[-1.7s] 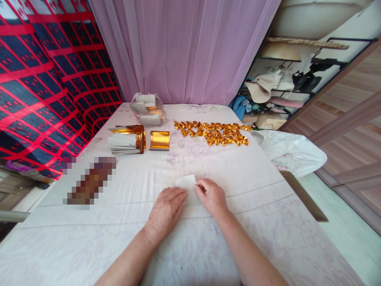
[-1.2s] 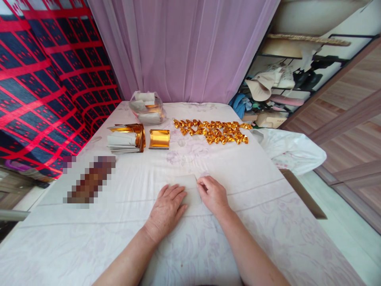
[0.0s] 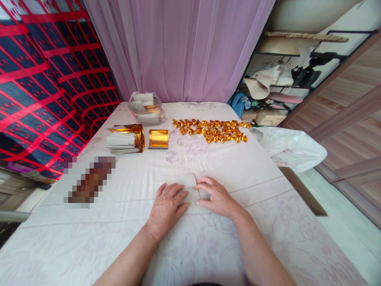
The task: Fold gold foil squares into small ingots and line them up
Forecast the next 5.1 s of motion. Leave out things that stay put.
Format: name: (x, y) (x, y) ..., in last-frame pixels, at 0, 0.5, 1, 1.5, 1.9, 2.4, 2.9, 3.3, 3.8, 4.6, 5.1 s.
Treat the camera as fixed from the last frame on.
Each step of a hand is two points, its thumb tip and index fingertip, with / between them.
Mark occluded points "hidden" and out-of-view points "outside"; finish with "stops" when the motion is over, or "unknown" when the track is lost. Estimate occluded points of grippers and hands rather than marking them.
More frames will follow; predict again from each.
left hand: (185, 204)/(188, 194) (187, 201)/(188, 194) (187, 198)/(188, 194) (188, 205)/(187, 194) (186, 199)/(185, 195) (182, 194)/(184, 195) (180, 190)/(183, 184) (179, 190)/(181, 180) (179, 189)/(184, 181) (191, 202)/(193, 190) (190, 202)/(193, 190)
right hand: (200, 201)/(193, 190) (200, 201)/(192, 190) (197, 200)/(191, 191) (200, 198)/(192, 192) (199, 194)/(193, 193) (199, 189)/(196, 191) (198, 186)/(197, 190) stops

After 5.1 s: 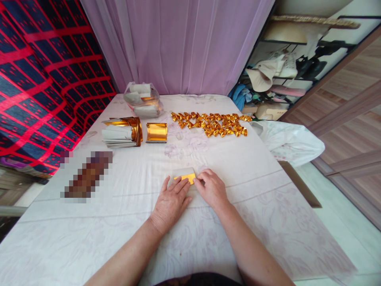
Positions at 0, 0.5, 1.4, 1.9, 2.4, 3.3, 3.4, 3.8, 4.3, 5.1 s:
left hand: (189, 196)/(192, 184) (189, 196)/(191, 184) (190, 196)/(191, 184) (190, 195)/(191, 184) (189, 196)/(191, 184) (189, 195)/(192, 184) (189, 196)/(192, 183) (189, 197)/(191, 184) (187, 198)/(190, 185) (175, 199)/(179, 188)
right hand: (197, 178)/(198, 184) (196, 178)/(198, 184) (196, 179)/(198, 183) (195, 181)/(197, 181) (195, 181)/(197, 180) (194, 177)/(189, 179) stops

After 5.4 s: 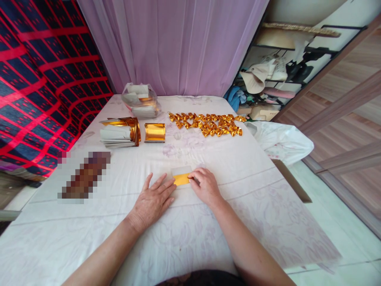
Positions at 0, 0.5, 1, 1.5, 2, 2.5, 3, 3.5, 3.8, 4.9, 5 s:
left hand: (173, 196)/(177, 187) (175, 197)/(177, 187) (175, 197)/(176, 188) (175, 198)/(176, 187) (175, 198)/(176, 185) (174, 197)/(176, 187) (171, 194)/(174, 184) (169, 191)/(175, 184) (172, 186)/(174, 185) stops
right hand: (191, 179)/(188, 178) (183, 181)/(188, 178) (190, 180)/(191, 178) (200, 177)/(194, 177) (192, 177)/(188, 176) (188, 176)/(179, 172) (179, 185)/(173, 183) (179, 182)/(175, 184) (183, 184)/(176, 184) (180, 181)/(178, 183) (180, 181)/(179, 183)

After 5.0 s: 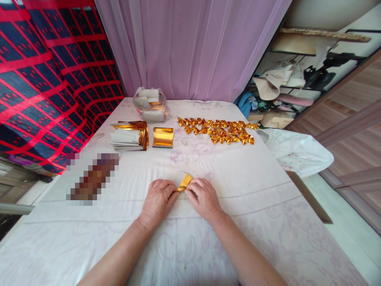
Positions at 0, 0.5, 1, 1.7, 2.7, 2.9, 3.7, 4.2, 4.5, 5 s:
left hand: (178, 192)/(177, 193) (177, 192)/(177, 192) (174, 197)/(178, 191) (175, 200)/(182, 190) stops

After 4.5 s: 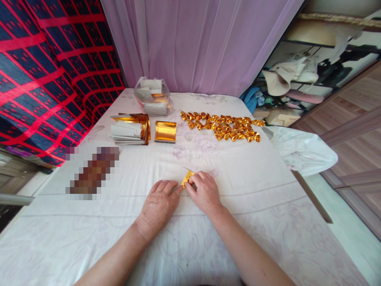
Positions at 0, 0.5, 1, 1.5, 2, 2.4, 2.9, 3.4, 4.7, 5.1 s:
right hand: (187, 181)/(190, 185) (187, 181)/(190, 185) (186, 183)/(190, 184) (187, 184)/(190, 185) (190, 183)/(190, 184) (193, 184)/(190, 184) (188, 186)/(184, 188) stops

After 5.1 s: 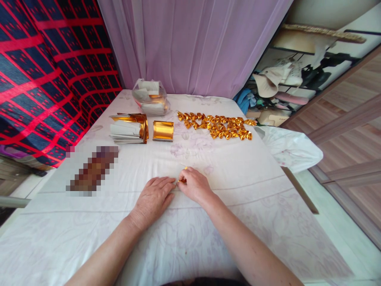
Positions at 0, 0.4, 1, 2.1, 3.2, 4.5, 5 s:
left hand: (171, 194)/(176, 188) (171, 194)/(176, 187) (179, 197)/(182, 190) (177, 186)/(178, 177) (171, 189)/(175, 182) stops
right hand: (180, 182)/(180, 183) (186, 178)/(185, 179) (198, 177)/(189, 167) (189, 182)/(183, 176) (182, 185)/(178, 185) (181, 178)/(180, 181) (181, 177)/(180, 180)

